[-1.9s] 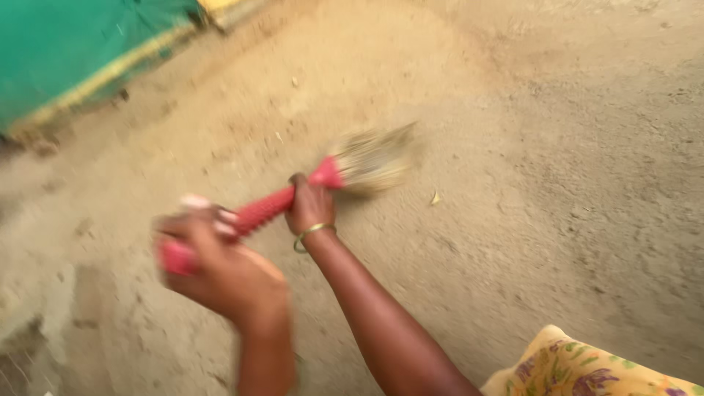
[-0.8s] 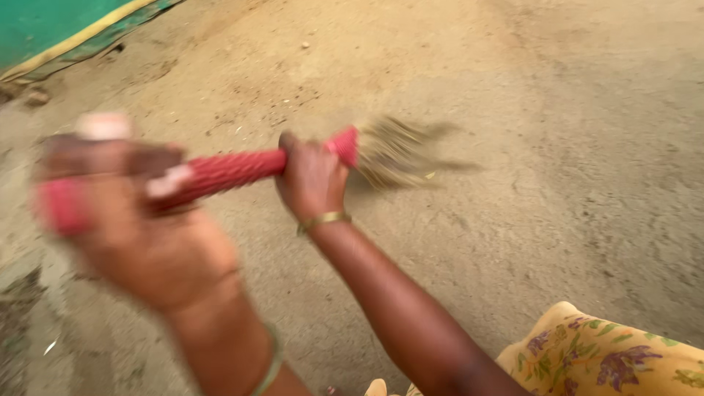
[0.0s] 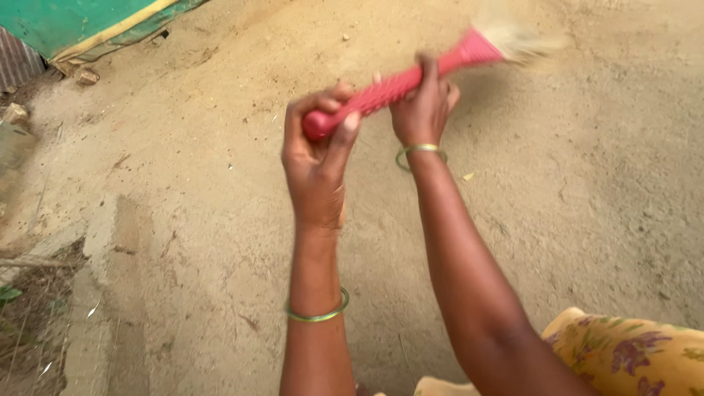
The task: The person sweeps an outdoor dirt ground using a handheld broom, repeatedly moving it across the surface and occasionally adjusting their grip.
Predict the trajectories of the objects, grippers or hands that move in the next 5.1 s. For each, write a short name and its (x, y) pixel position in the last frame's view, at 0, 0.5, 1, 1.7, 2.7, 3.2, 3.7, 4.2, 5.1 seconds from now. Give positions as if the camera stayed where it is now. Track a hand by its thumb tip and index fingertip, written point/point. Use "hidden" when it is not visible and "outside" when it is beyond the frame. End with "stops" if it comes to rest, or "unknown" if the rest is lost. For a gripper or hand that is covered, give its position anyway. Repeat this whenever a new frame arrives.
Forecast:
grass broom with pink handle: (443, 64) (393, 117) (302, 120) (558, 68) (357, 110) (411, 44) (419, 146) (303, 74) (370, 238)
left hand: (358, 113)/(341, 98) (342, 149)/(323, 148) (425, 150)/(417, 134) (460, 90)/(450, 79) (449, 154)/(426, 132) (481, 112)/(475, 70) (240, 87)/(232, 87) (206, 172)/(188, 195) (110, 200)/(99, 190)
right hand: (388, 84)/(419, 55) (353, 141)/(369, 121) (364, 128)/(342, 121) (491, 78)/(517, 65) (373, 152)/(367, 134) (419, 75)/(406, 45) (333, 167)/(365, 125) (243, 143)/(254, 96) (292, 235)/(289, 209)

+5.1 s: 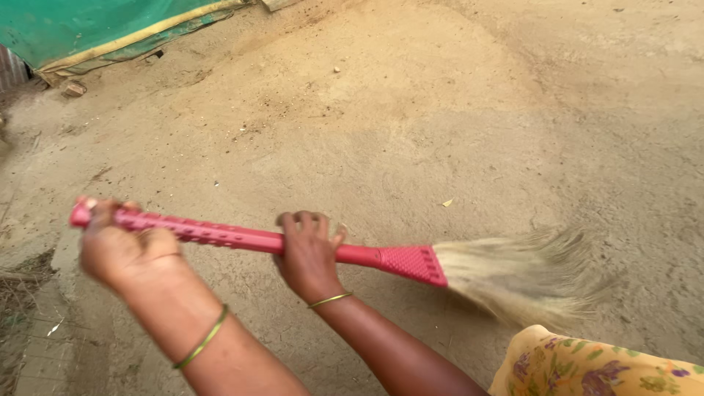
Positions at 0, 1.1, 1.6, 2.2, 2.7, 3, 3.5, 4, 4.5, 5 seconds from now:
grass broom with pink handle: (354, 254) (326, 222) (283, 180) (351, 174) (297, 140) (356, 103) (435, 166) (367, 142) (355, 92) (476, 149)
left hand: (103, 207)/(94, 196) (27, 195)/(70, 213) (132, 194)/(142, 218) (193, 149)/(192, 152) (376, 177)/(365, 177) (453, 197)/(442, 184) (350, 160)/(347, 160) (371, 170)/(368, 174) (392, 156)/(376, 144) (392, 194)/(404, 202)
right hand: (278, 249)/(277, 225) (256, 204)/(242, 208) (240, 176)/(237, 178) (326, 158)/(323, 160) (293, 161)/(293, 152) (335, 110)/(344, 90) (399, 162)/(424, 160) (344, 155)/(344, 157) (350, 132)/(353, 114) (415, 174)/(443, 174)

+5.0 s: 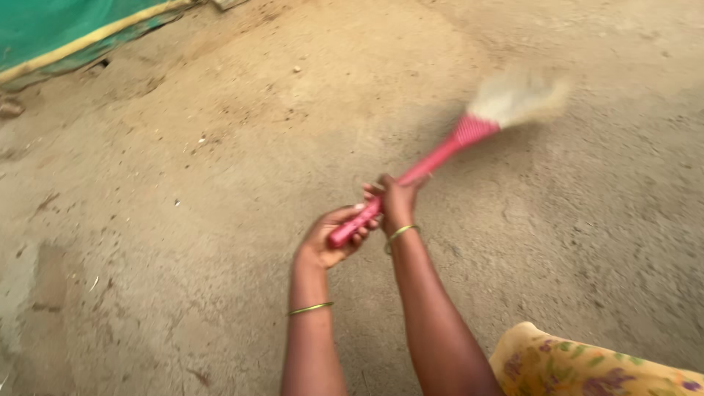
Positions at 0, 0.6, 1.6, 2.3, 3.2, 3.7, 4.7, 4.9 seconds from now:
grass broom with pink handle: (442, 152) (343, 169) (282, 165) (252, 181) (152, 199) (199, 272) (158, 229) (108, 235)
left hand: (359, 207)/(373, 214) (336, 225)/(342, 225) (339, 213)/(334, 212) (292, 224)/(293, 237) (198, 227)/(219, 234) (237, 266)/(248, 266) (216, 260)/(218, 262) (195, 261)/(180, 263)
right hand: (383, 181)/(412, 178) (327, 202)/(339, 186) (300, 196)/(297, 178) (273, 206)/(270, 206) (215, 266)/(201, 219) (246, 303)/(227, 276) (225, 297)/(214, 264) (216, 293)/(197, 264)

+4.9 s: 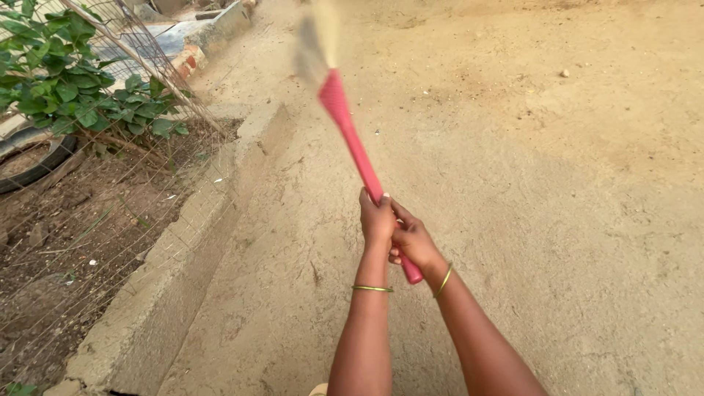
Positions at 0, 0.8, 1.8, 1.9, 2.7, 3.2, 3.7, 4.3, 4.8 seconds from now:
grass broom with pink handle: (349, 132) (323, 150) (433, 178) (454, 162) (458, 136) (578, 101) (640, 214) (448, 126) (483, 159)
left hand: (386, 196)/(370, 187) (365, 199)/(353, 195) (482, 219)/(468, 214) (487, 210)/(487, 206) (495, 202)/(493, 194) (541, 219)/(518, 191) (545, 231)/(538, 244) (446, 207)/(434, 205) (415, 194)/(418, 188)
right hand: (387, 235)/(386, 199) (367, 233)/(363, 202) (493, 248)/(484, 225) (490, 240)/(487, 214) (502, 245)/(505, 208) (514, 229)/(538, 214) (534, 231)/(560, 237) (434, 201)/(442, 183) (413, 193)/(445, 195)

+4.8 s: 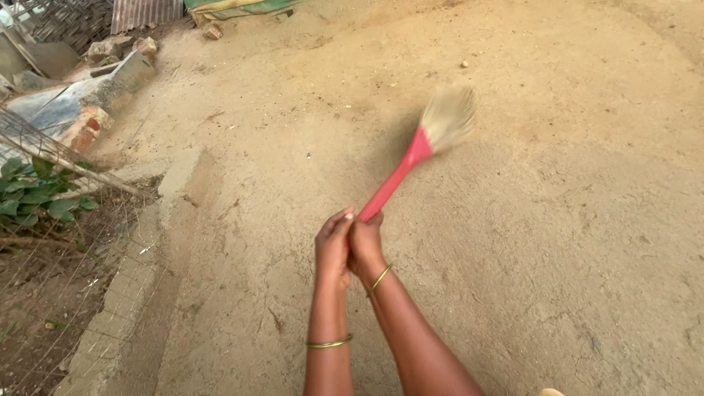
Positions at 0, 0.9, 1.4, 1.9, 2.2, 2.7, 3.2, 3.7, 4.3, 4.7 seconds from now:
grass broom with pink handle: (404, 168) (353, 144) (338, 125) (545, 108) (598, 168) (411, 142) (559, 58) (634, 138) (400, 115) (458, 63)
left hand: (348, 218)/(351, 210) (313, 226)/(319, 229) (353, 212)/(346, 208) (464, 185)/(465, 180) (504, 191)/(500, 190) (413, 192)/(412, 195) (528, 142)/(515, 143) (551, 162)/(550, 165) (435, 164)/(433, 165) (498, 136)/(496, 135)
right hand: (347, 217)/(379, 209) (315, 231)/(343, 210) (341, 214)/(354, 189) (460, 183)/(489, 169) (499, 194)/(530, 200) (406, 189)/(407, 174) (525, 136)/(507, 137) (550, 164)/(584, 163) (428, 171)/(424, 152) (482, 139)/(481, 124)

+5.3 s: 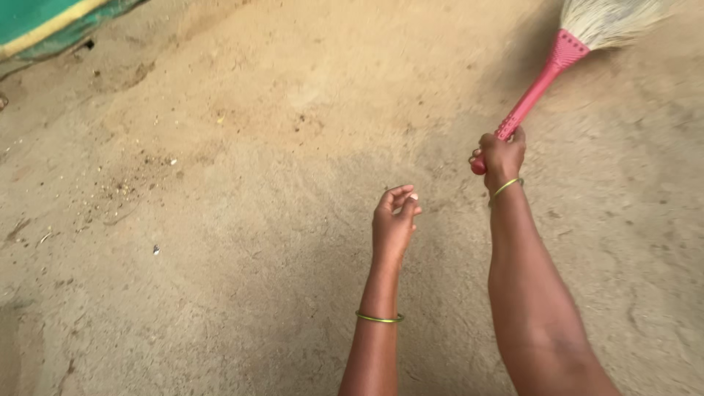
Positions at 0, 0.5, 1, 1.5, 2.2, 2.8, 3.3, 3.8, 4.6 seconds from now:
grass broom with pink handle: (549, 73) (331, 110) (176, 157) (320, 161) (147, 210) (433, 124) (397, 140) (296, 134) outside
left hand: (413, 197)/(413, 188) (369, 211)/(375, 210) (250, 238)/(267, 244) (287, 206)/(300, 210) (230, 258)/(226, 238) (286, 224)/(316, 203) (240, 230)/(253, 219) (256, 249)/(281, 217) (365, 221)/(391, 184)
right hand: (484, 140)/(505, 124) (361, 175)/(362, 146) (252, 228)/(249, 199) (297, 205)/(304, 194) (234, 241)/(219, 234) (305, 205)/(381, 174) (271, 216)/(348, 207) (290, 209)/(275, 167) (554, 127)/(659, 129)

